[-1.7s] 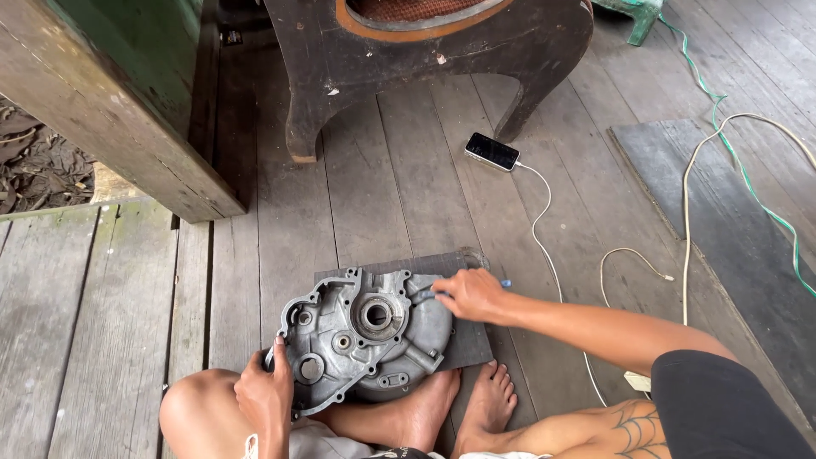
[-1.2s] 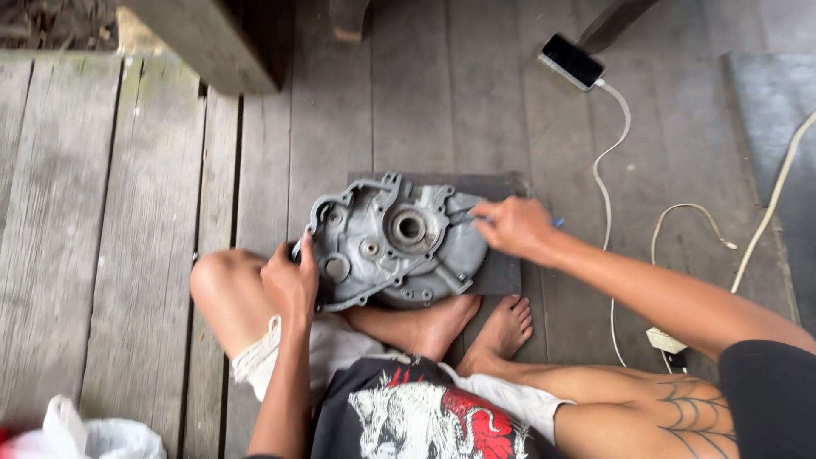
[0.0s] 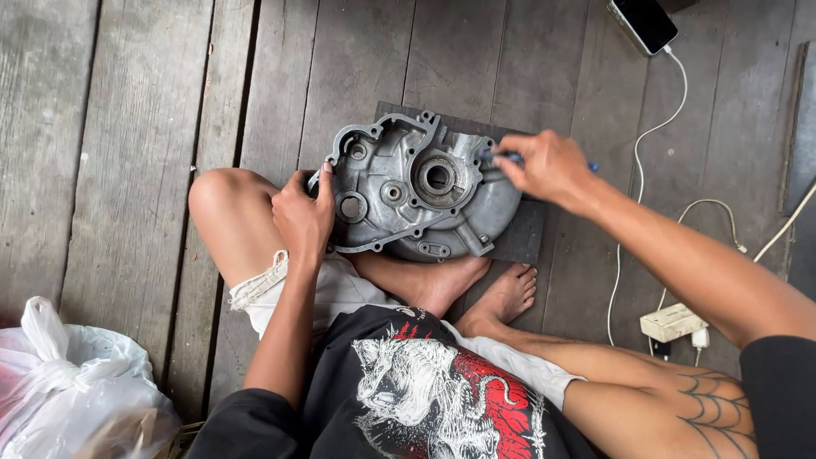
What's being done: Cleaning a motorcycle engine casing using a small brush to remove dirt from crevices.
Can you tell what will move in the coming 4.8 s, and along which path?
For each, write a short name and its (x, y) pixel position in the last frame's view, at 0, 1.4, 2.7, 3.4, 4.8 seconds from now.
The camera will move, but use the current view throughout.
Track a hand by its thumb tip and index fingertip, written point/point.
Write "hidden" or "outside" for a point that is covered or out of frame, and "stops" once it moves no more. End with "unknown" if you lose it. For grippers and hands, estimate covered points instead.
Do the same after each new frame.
small blue brush: (529, 161) (520, 156) (467, 142) (480, 117) (466, 112)
right hand: (502, 163)/(502, 158) (503, 154)/(502, 150) (439, 146)/(437, 143) (449, 117)/(449, 115) (437, 113)/(433, 108)

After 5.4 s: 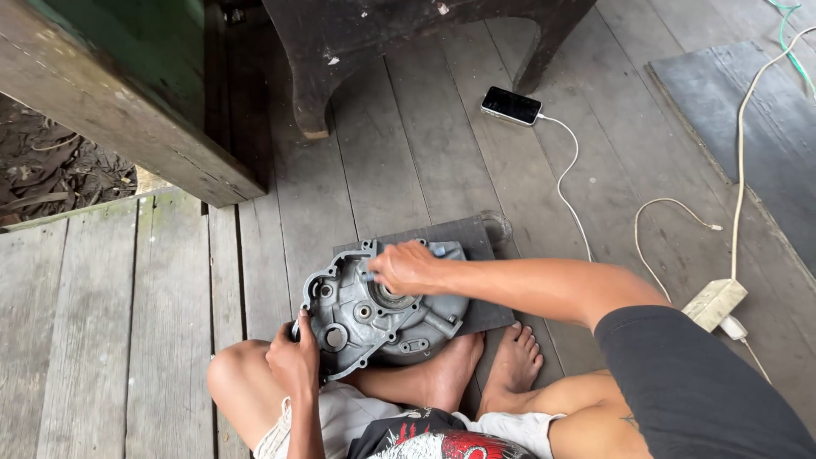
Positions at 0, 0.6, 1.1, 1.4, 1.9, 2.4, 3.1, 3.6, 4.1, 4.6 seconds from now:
small blue brush: (402, 260) (402, 261) (411, 251) (407, 267) (422, 235) (401, 268) (404, 251) (405, 241) (391, 251) (398, 248)
right hand: (383, 274)/(389, 275) (376, 275)/(380, 275) (386, 265)/(393, 266) (385, 278)/(390, 279) (396, 240)/(400, 240) (380, 278)/(384, 280) (377, 261)/(375, 263) (386, 260)/(392, 260) (373, 268)/(382, 274) (380, 276)/(385, 271)

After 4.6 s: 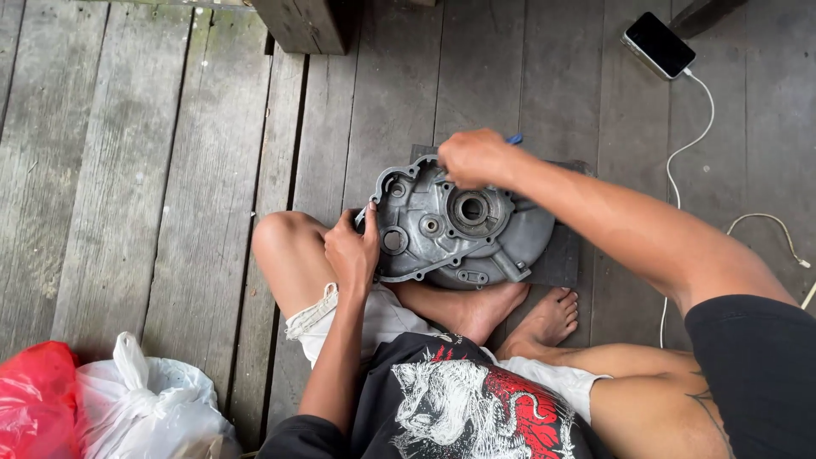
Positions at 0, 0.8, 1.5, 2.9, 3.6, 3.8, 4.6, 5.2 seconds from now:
small blue brush: (479, 152) (472, 168) (452, 180) (433, 192) (426, 206) (421, 215) (425, 201) (414, 227)
left hand: (370, 206)/(363, 216) (373, 208)/(366, 219) (379, 205)/(373, 221) (390, 208)/(385, 222) (387, 210)/(382, 225) (388, 208)/(383, 221) (385, 200)/(389, 209) (402, 226)/(392, 204)
right hand: (449, 178)/(454, 174) (446, 168)/(442, 161) (450, 190)/(452, 182) (428, 201)/(419, 199) (425, 227)/(426, 213) (423, 237)/(422, 222) (419, 216)/(423, 211) (410, 221)/(415, 227)

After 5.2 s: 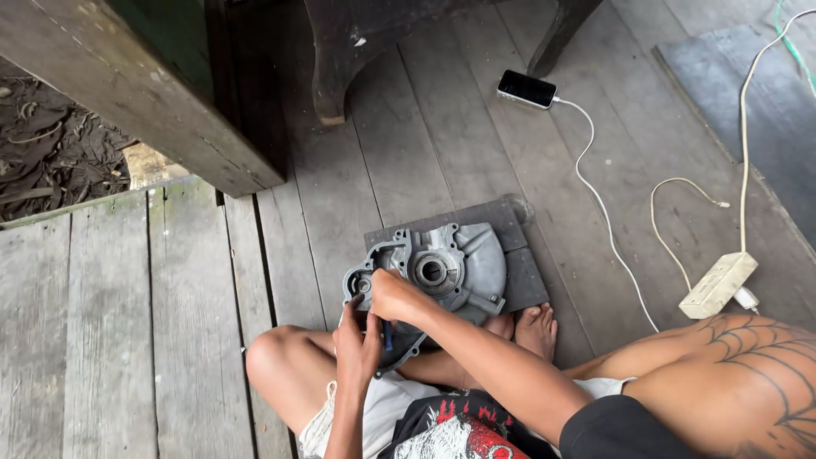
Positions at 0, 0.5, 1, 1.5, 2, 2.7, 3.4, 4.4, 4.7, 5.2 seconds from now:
small blue brush: (386, 312) (378, 301) (374, 279) (364, 294) (373, 277) (370, 290) (373, 285) (363, 284) (368, 277) (371, 278)
gray metal engine casing: (423, 288) (414, 296) (412, 299) (412, 296) (411, 302) (410, 299) stops
left hand: (372, 313)/(360, 297) (383, 320)/(367, 298) (370, 321)/(364, 285) (358, 338)/(354, 303) (368, 316)/(363, 283) (369, 316)/(368, 292) (375, 321)/(369, 288) (358, 312)/(356, 288) (363, 304)/(359, 281) (369, 309)/(364, 288)
right hand: (381, 308)/(387, 312) (391, 295)/(411, 302) (457, 238)/(444, 214) (459, 230)/(470, 238) (461, 237)/(465, 241) (460, 233)/(464, 237) stops

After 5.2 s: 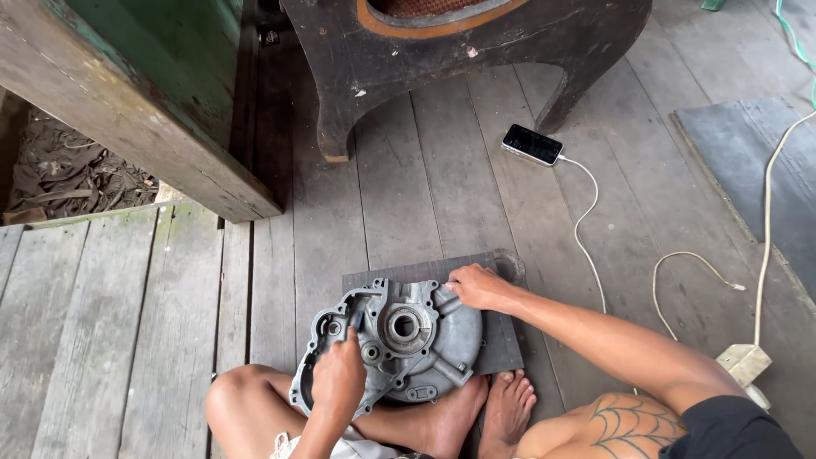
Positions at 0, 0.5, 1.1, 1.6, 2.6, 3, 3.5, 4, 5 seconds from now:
small blue brush: (356, 323) (359, 315) (358, 320) (369, 342) (360, 309) (360, 308) (347, 329) (348, 327) (360, 310)
left hand: (348, 356)/(348, 332) (353, 347)/(354, 325) (361, 365)/(351, 327) (363, 391)/(358, 349) (352, 342)/(350, 314) (350, 338)/(349, 312) (336, 360)/(335, 331) (336, 355)/(336, 330) (353, 335)/(349, 314)

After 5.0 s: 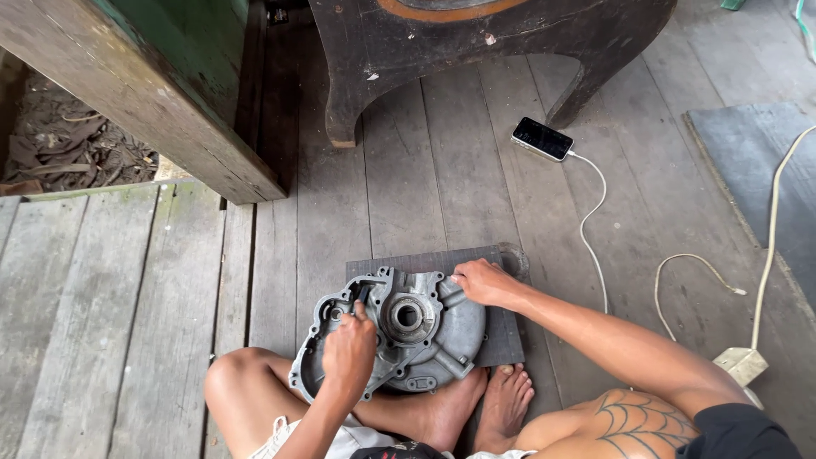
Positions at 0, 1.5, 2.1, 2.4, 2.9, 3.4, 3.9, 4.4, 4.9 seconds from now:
small blue brush: (362, 297) (351, 322) (360, 300) (355, 307) (357, 302) (361, 308) (364, 302) (363, 311) (357, 308)
left hand: (354, 322)/(350, 300) (338, 363)/(339, 326) (347, 333)/(348, 303) (343, 341)/(343, 307) (350, 332)/(349, 308) (350, 339)/(349, 314) (352, 330)/(356, 308) (351, 343)/(351, 314) (343, 350)/(345, 313)
right hand: (457, 277)/(464, 287) (460, 277)/(462, 283) (457, 275)/(460, 285) (456, 279)/(460, 285) (627, 85)/(621, 100) outside (491, 165)/(494, 164) (445, 289)/(442, 267) (458, 281)/(449, 276)

